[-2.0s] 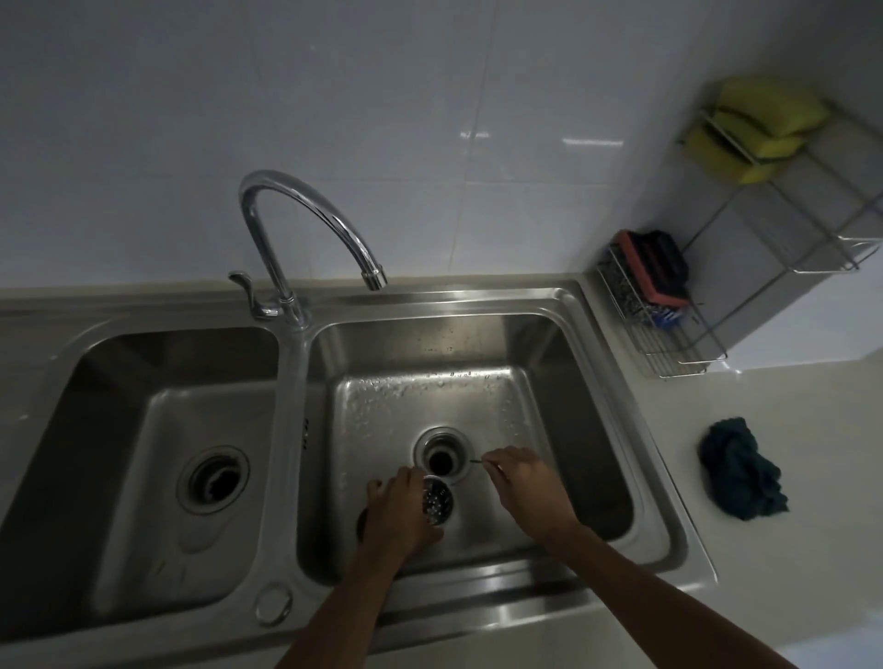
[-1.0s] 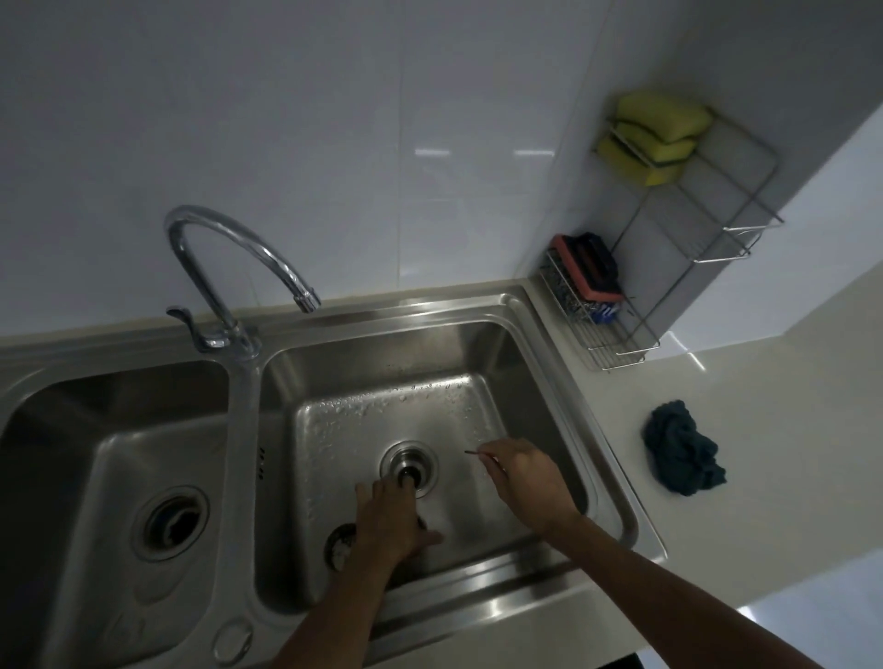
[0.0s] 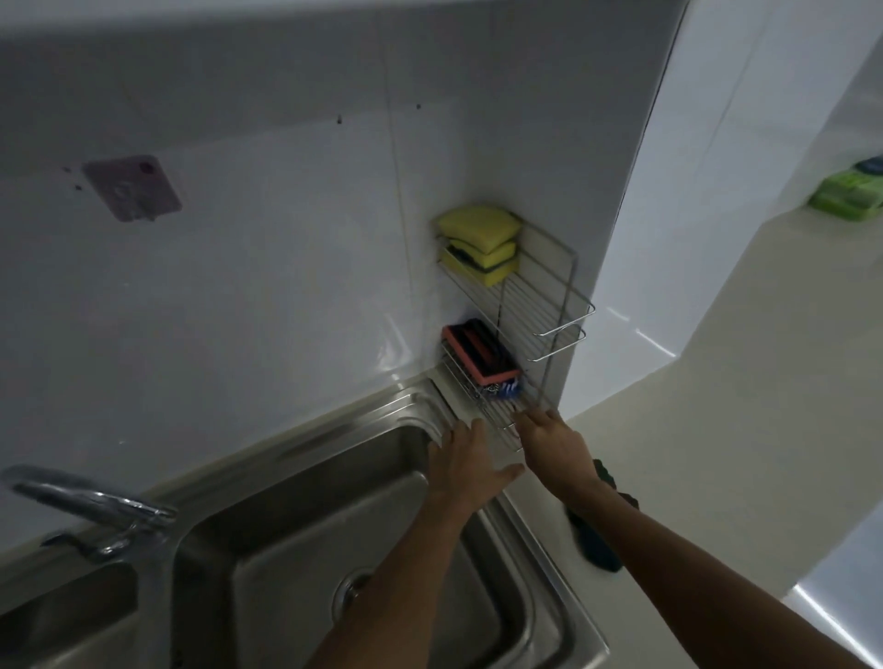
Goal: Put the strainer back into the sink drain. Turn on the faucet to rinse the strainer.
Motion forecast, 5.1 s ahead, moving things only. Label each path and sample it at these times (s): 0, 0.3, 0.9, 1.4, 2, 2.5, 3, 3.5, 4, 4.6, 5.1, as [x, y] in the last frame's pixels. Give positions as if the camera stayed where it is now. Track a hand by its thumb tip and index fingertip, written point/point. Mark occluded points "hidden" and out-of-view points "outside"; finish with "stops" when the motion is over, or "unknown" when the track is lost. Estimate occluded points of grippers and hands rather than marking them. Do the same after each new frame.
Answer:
round metal sink strainer: hidden hidden hidden outside outside outside [269, 530] [258, 528] [228, 533] [243, 529] [239, 555]
left hand: [523, 466]/[482, 425] [514, 467]/[471, 424] [454, 501]/[404, 451] [278, 657]/[222, 609] [290, 666]/[243, 618] [281, 646]/[233, 604] [165, 591]/[104, 559] [115, 559]/[60, 526] [96, 562]/[71, 535] [39, 544]/[49, 511] [102, 566]/[94, 559]
right hand: [528, 448]/[518, 424] [528, 441]/[518, 421] [450, 457]/[460, 429] [326, 660]/[326, 607] outside/[342, 652] outside/[340, 631] [262, 572]/[276, 496] [242, 569]/[271, 492] [207, 578]/[244, 502] [224, 571]/[257, 499] [216, 567]/[252, 549]

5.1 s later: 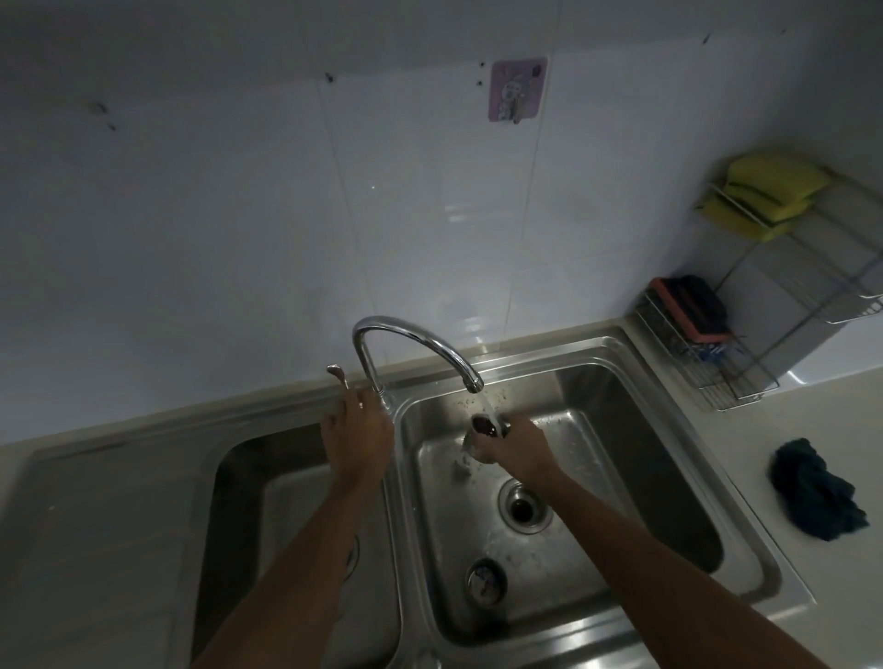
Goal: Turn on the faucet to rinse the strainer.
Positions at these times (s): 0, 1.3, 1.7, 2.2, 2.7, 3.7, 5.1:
round metal sink strainer: [483, 435] [507, 439] [498, 422] [496, 459] [543, 562] [547, 573] [547, 573]
round metal sink strainer: [484, 582] [484, 582] [484, 582] [484, 582] [484, 582] [486, 582] [511, 438]
left hand: [381, 414]/[370, 408] [419, 451]/[406, 431] [426, 450]/[412, 431] [426, 454]/[413, 431] [416, 465]/[407, 447] [416, 476]/[406, 457] [454, 531]/[427, 466]
right hand: [470, 439]/[488, 433] [485, 448]/[508, 430] [498, 399]/[480, 415] [474, 482]/[492, 448] [530, 562]/[554, 543] [498, 575]/[483, 547] [491, 444]/[516, 439]

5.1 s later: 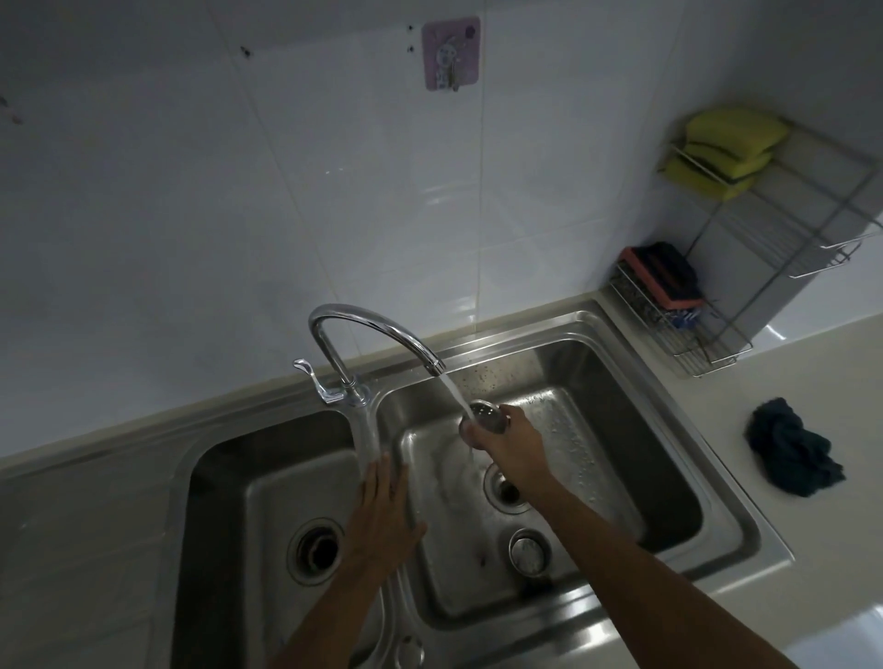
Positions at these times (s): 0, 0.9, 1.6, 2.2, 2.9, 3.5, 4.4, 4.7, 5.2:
round metal sink strainer: [484, 419] [466, 437] [498, 458] [497, 455] [486, 481] [507, 487] [493, 450] [495, 446] [504, 450]
left hand: [432, 517]/[402, 454] [433, 511]/[397, 453] [434, 511]/[399, 455] [433, 511]/[399, 457] [433, 514]/[399, 456] [433, 513]/[400, 456] [358, 398]/[337, 414] [339, 380]/[289, 366] [339, 392]/[316, 375]
right hand: [462, 426]/[488, 419] [461, 422]/[467, 437] [486, 481]/[510, 440] [484, 482]/[500, 442] [491, 511]/[487, 457] [511, 522]/[496, 471] [479, 476]/[501, 436] [482, 470]/[503, 429] [483, 468]/[515, 429]

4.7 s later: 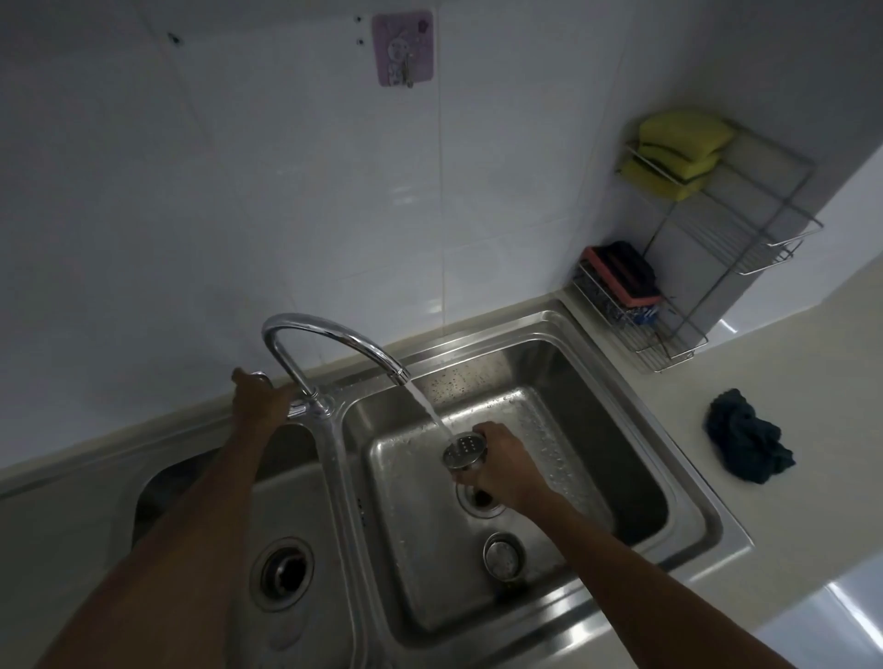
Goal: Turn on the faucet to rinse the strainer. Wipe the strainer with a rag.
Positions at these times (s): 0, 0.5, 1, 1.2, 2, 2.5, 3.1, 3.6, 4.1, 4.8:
round metal sink strainer: [465, 452] [474, 456] [496, 447] [522, 463] [556, 476] [552, 450] [503, 413] [513, 428] [497, 477] [448, 575]
dark teal rag: [746, 437] [746, 437] [746, 437] [746, 437] [767, 427] [640, 427] [516, 410] [516, 417] [514, 471] [566, 530]
chrome faucet lever: [266, 385] [272, 391] [280, 403] stops
left hand: [300, 392]/[245, 379] [301, 405]/[274, 388] [351, 437]/[317, 441] [483, 451]/[468, 460] [550, 449]/[546, 476] [541, 429]/[562, 461] [504, 375]/[532, 392] [544, 457]/[508, 368] [513, 502]/[491, 427] [448, 562]/[437, 547]
right hand: [453, 477]/[473, 433] [454, 475]/[485, 434] [476, 468]/[499, 436] [510, 483]/[528, 442] [722, 444]/[723, 415] [642, 432]/[645, 407] [524, 386]/[528, 376] [519, 430]/[515, 401] [498, 460]/[484, 471] [568, 525]/[570, 514]

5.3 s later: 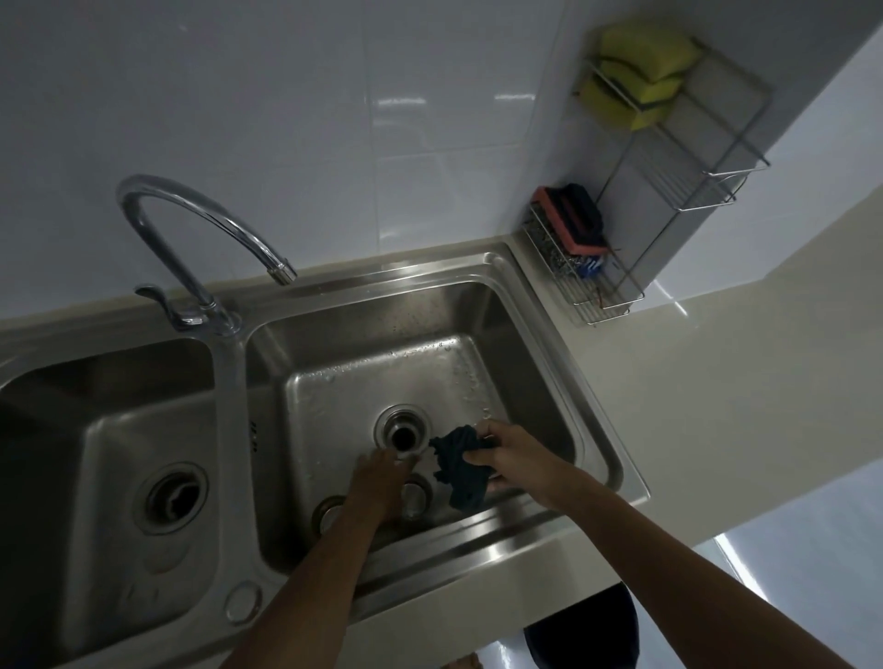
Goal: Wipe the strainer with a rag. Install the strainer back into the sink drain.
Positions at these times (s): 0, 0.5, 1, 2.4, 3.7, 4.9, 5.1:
round metal sink strainer: [411, 498] [425, 434] [430, 380] [435, 351] [463, 396] [399, 430] [399, 431]
dark teal rag: [464, 466] [463, 424] [444, 357] [449, 356] [616, 401] stops
left hand: [400, 496]/[410, 451] [446, 416]/[438, 434] [430, 352]/[452, 378] [448, 390]/[429, 292] [495, 422]/[447, 347] [377, 493]/[332, 451] [373, 492]/[328, 452]
right hand: [464, 458]/[466, 447] [473, 418]/[476, 408] [468, 344]/[469, 334] [435, 341]/[418, 356] [450, 442]/[455, 384] [402, 444]/[403, 412] [405, 442]/[401, 414]

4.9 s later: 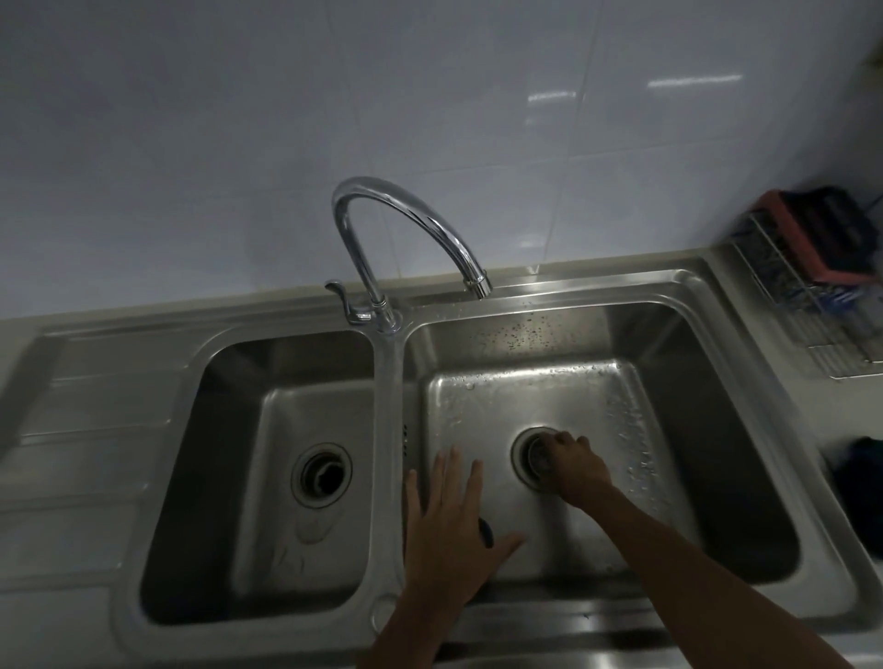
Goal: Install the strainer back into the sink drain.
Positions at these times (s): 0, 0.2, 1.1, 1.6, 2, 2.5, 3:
round metal sink strainer: [484, 534] [484, 534] [451, 478] [336, 405] [286, 474] [292, 479] [269, 496]
left hand: [528, 535]/[478, 472] [523, 532]/[473, 472] [437, 526]/[391, 473] [295, 492]/[254, 447] [252, 495]/[216, 457] stops
right hand: [544, 475]/[547, 439] [548, 474]/[545, 440] [451, 510]/[456, 456] [343, 438]/[345, 374] [293, 495]/[302, 443] [302, 497]/[307, 459] [315, 465]/[309, 433]

